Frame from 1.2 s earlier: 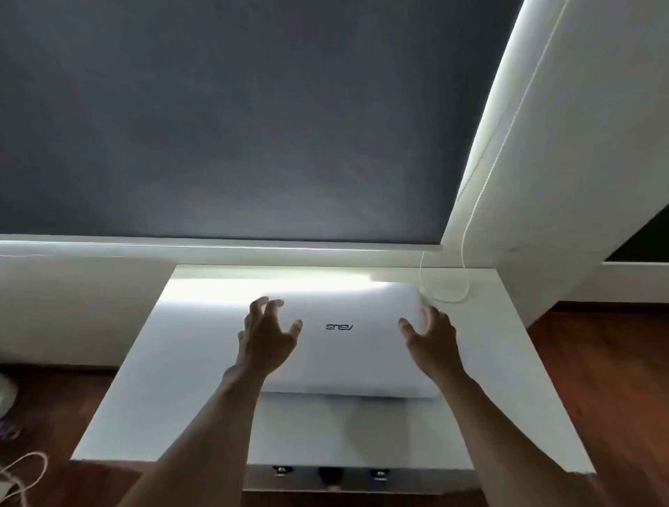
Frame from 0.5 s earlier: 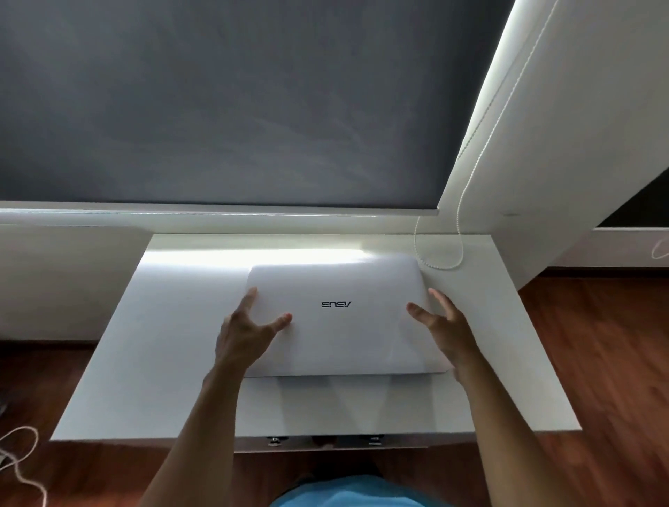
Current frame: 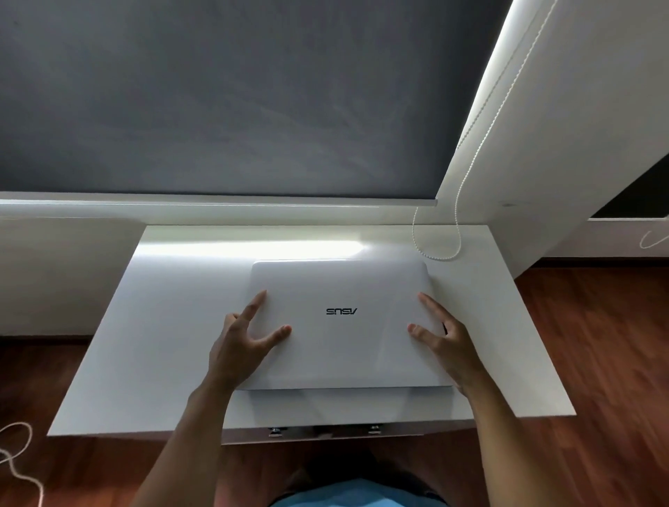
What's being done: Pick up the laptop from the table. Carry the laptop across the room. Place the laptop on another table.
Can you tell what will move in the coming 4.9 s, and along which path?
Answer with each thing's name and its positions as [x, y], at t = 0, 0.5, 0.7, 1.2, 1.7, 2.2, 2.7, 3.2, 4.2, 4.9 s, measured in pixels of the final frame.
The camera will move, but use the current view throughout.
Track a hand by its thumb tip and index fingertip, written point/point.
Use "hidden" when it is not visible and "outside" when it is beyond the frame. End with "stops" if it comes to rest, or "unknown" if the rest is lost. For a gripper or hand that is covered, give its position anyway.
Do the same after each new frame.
white ASUS laptop: [342, 320] [348, 397] [327, 486] outside hidden hidden hidden hidden hidden hidden
left hand: [289, 328]/[263, 290] [293, 439]/[241, 409] outside unknown
right hand: [410, 327]/[418, 293] [411, 359]/[403, 326] [384, 408]/[368, 373] outside unknown

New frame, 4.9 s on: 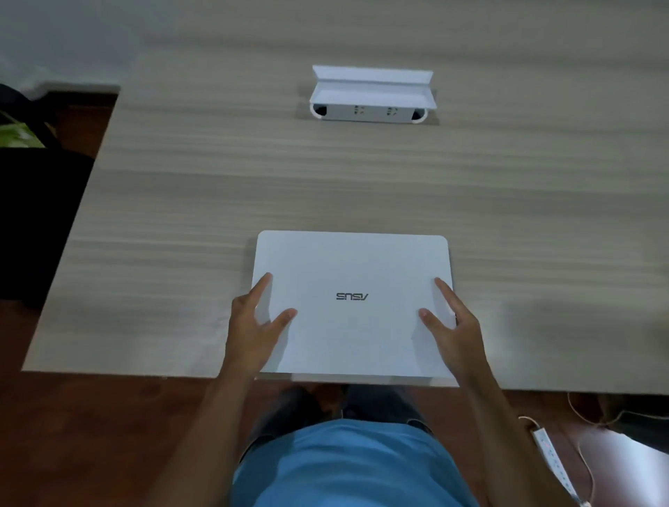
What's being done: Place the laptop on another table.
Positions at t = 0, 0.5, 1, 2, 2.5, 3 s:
white ASUS laptop: [352, 302] [368, 250] [368, 249] [369, 233] [370, 178] [371, 182]
left hand: [293, 308]/[266, 271] [314, 255]/[279, 233] [313, 249]/[287, 241] [332, 292]/[290, 231] [337, 234]/[297, 181] [339, 258]/[296, 208]
right hand: [421, 311]/[436, 279] [431, 256]/[442, 247] [425, 254]/[442, 252] [405, 299]/[454, 249] [406, 236]/[451, 194] [408, 251]/[455, 214]

